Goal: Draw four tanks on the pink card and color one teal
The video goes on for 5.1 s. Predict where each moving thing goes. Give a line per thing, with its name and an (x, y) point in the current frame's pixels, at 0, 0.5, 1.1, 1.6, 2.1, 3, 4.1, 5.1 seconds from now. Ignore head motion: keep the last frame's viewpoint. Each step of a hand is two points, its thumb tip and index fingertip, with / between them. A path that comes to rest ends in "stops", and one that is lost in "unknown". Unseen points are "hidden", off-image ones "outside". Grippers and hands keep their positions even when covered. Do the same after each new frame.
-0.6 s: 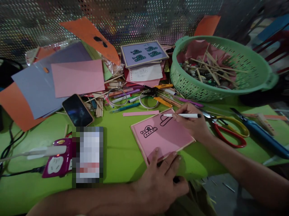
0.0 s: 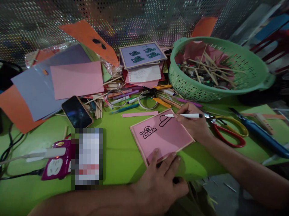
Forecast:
white marker with black tip: (183, 115) (187, 116) (187, 116) (189, 113) (188, 114) (135, 137) (151, 93) (185, 116)
thin white tape ring: hidden hidden hidden hidden (118, 107) (126, 127) (117, 98) (117, 98)
left hand: (177, 189)/(179, 182) (176, 190)/(178, 182) (175, 190)/(178, 182) (176, 190)/(178, 181) (180, 187)/(181, 180) (183, 190)/(193, 182) (181, 188)/(184, 179) (178, 190)/(180, 182)
right hand: (173, 115)/(180, 117) (176, 115)/(182, 116) (176, 116)/(182, 116) (178, 111)/(184, 111) (177, 113)/(180, 110) (135, 133)/(132, 137) (138, 90)/(138, 95) (174, 117)/(180, 115)

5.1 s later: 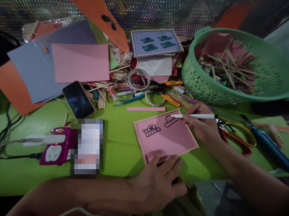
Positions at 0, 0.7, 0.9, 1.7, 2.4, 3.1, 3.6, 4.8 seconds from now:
right hand: (181, 116)/(188, 115) (178, 117)/(185, 118) (179, 117)/(185, 118) (179, 118)/(185, 119) (180, 117)/(186, 117) (179, 116)/(187, 119) (180, 117)/(186, 119) (179, 118)/(185, 121)

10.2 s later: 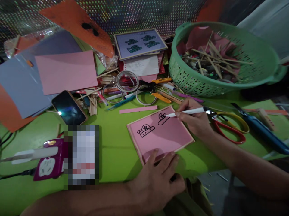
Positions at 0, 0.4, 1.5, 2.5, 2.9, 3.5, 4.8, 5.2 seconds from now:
white marker with black tip: (186, 112) (186, 113) (180, 113) (180, 114) (178, 115) (181, 114) (176, 116) (175, 116)
right hand: (174, 114)/(180, 114) (174, 113)/(180, 112) (168, 116)/(175, 116) (166, 116)/(175, 115) (165, 117)/(173, 117) (169, 114)/(175, 115) (165, 118)/(171, 117) (164, 119)/(171, 117)

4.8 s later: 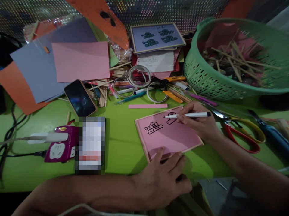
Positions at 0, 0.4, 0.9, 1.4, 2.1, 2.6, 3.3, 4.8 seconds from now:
right hand: (175, 117)/(182, 116) (175, 117)/(182, 115) (181, 115)/(188, 115) (179, 115)/(187, 115) (178, 116)/(185, 116) (177, 117)/(183, 117) (177, 118)/(182, 118) (174, 118)/(181, 116)

